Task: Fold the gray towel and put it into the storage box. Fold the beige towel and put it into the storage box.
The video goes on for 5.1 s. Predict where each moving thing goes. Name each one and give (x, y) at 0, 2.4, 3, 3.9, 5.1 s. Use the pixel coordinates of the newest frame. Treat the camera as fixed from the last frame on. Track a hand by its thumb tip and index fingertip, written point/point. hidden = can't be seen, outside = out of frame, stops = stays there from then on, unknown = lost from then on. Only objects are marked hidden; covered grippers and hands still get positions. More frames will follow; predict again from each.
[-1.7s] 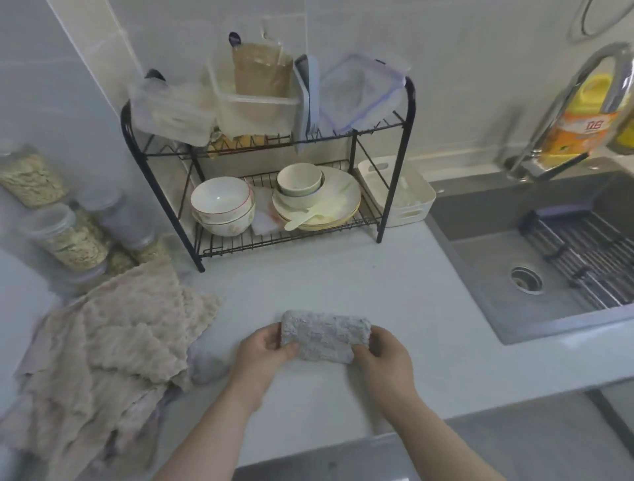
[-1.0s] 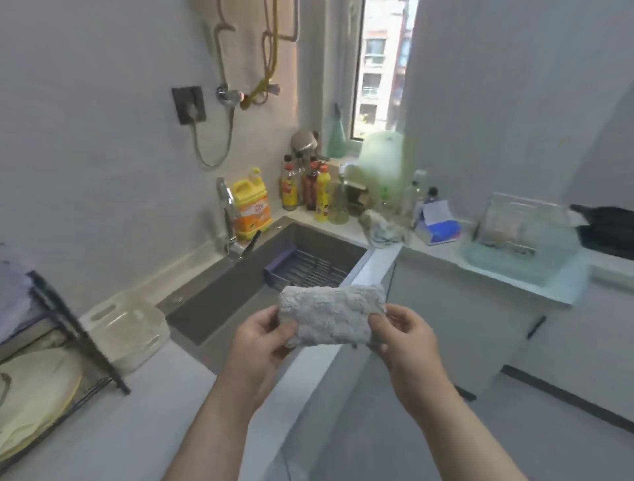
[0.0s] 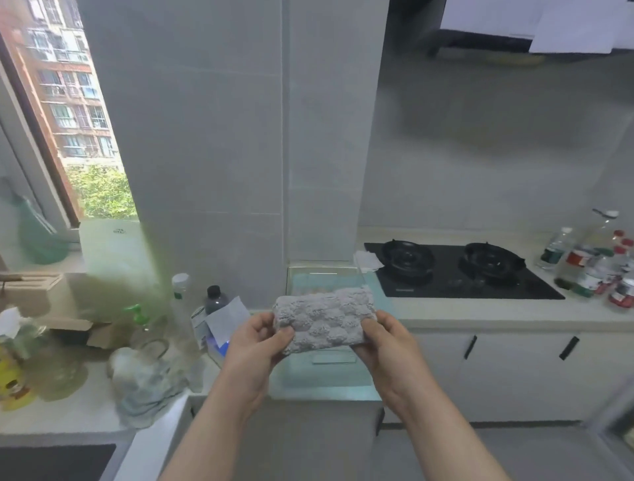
gray textured towel: (324, 319) (297, 353) (298, 351) (298, 351) hidden
left hand: (291, 332)/(290, 318) (269, 308)/(284, 311) (264, 273)/(277, 286) (337, 332)/(317, 305) unknown
right hand: (360, 322)/(353, 312) (298, 344)/(292, 351) (316, 305)/(308, 304) (364, 296)/(351, 268) unknown

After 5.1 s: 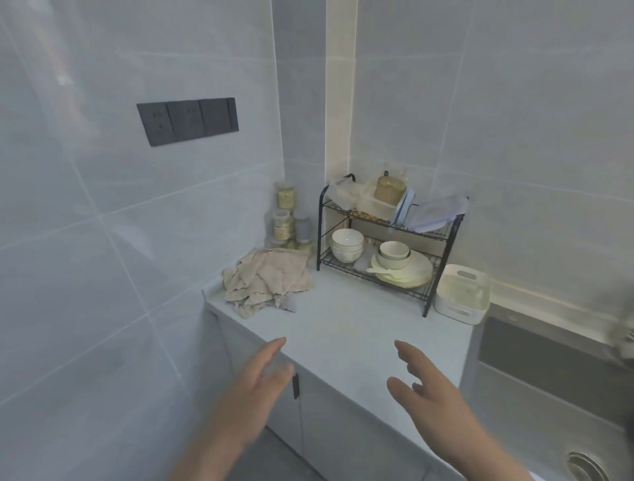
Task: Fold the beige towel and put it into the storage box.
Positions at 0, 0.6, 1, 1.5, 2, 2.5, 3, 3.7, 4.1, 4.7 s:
beige textured towel: (274, 273) (274, 273) (274, 273) (269, 272) (261, 272) (227, 297) (314, 285) (313, 343) (337, 326) (352, 337)
left hand: (296, 364)/(291, 337) (270, 252)/(269, 246) (269, 263)/(273, 262) (270, 253)/(278, 249) (262, 246)/(258, 245) (225, 233)/(222, 228) (289, 233)/(293, 234) (297, 330)/(291, 329) (310, 318)/(319, 315) (338, 286)/(336, 288)
right hand: (390, 377)/(392, 335) (316, 262)/(317, 255) (287, 259)/(287, 259) (288, 266)/(283, 261) (275, 264)/(266, 260) (263, 294)/(264, 297) (360, 281)/(356, 281) (331, 364)/(339, 372) (346, 347)/(360, 335) (394, 310)/(398, 312)

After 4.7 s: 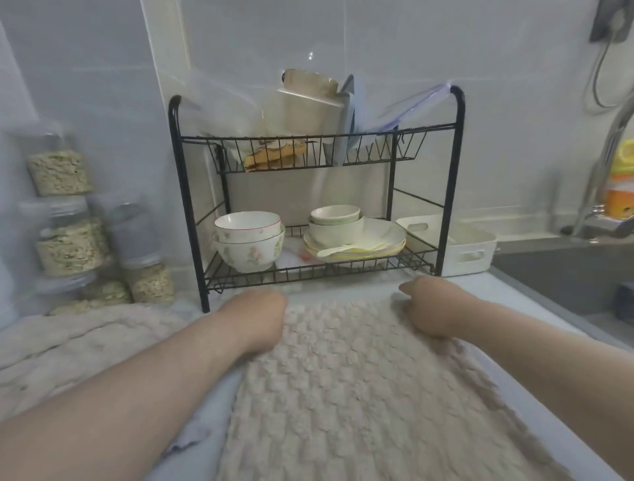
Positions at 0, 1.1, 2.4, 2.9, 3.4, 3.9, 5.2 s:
beige textured towel: (362, 402) outside (455, 421) (454, 442) (371, 472) (381, 443) (370, 420)
left hand: (274, 315)/(274, 318) outside outside/(406, 357) (311, 408)/(308, 380) (302, 410)/(315, 376) (290, 393)/(303, 395) (331, 375)/(327, 358)
right hand: (407, 297)/(407, 299) outside (565, 384)/(556, 354) (504, 295)/(494, 288) (346, 386)/(368, 406) (379, 353)/(372, 358) (408, 428)/(408, 411)

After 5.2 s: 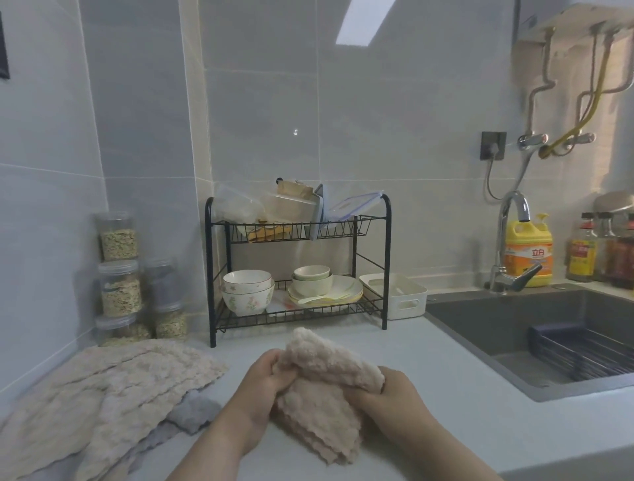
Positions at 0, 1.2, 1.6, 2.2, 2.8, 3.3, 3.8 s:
beige textured towel: (325, 392) (337, 379) (335, 391) (331, 385) (336, 380) (516, 252) outside
left hand: (304, 370)/(302, 362) (314, 386)/(309, 347) (322, 408)/(315, 372) (318, 407)/(313, 372) (328, 299)/(332, 300) (514, 185)/(515, 177) outside
right hand: (345, 394)/(347, 388) (358, 380)/(354, 361) (359, 406)/(356, 378) (365, 383)/(362, 370) (365, 338)/(358, 331) (597, 185)/(584, 184) unknown

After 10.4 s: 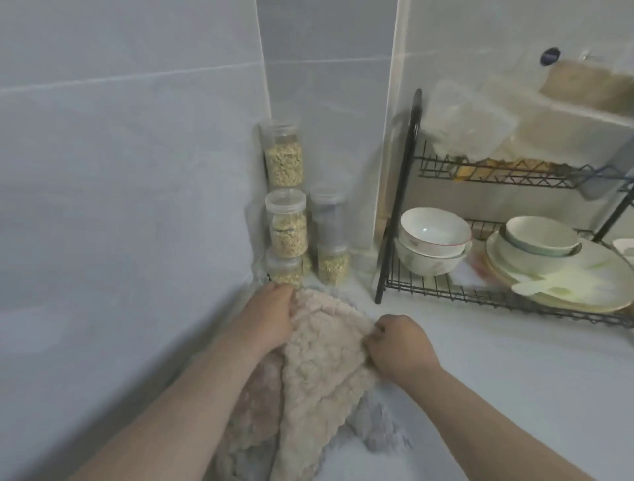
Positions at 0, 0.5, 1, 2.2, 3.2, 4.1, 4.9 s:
beige textured towel: (319, 367) (320, 397) outside outside (535, 451) outside outside
left hand: (287, 310)/(296, 297) (253, 282)/(251, 286) (400, 271)/(426, 299) outside/(523, 479) (449, 341)/(437, 335) (464, 446)/(478, 452) outside
right hand: (372, 336)/(380, 345) (414, 313)/(424, 327) outside outside (611, 376)/(620, 379) outside outside

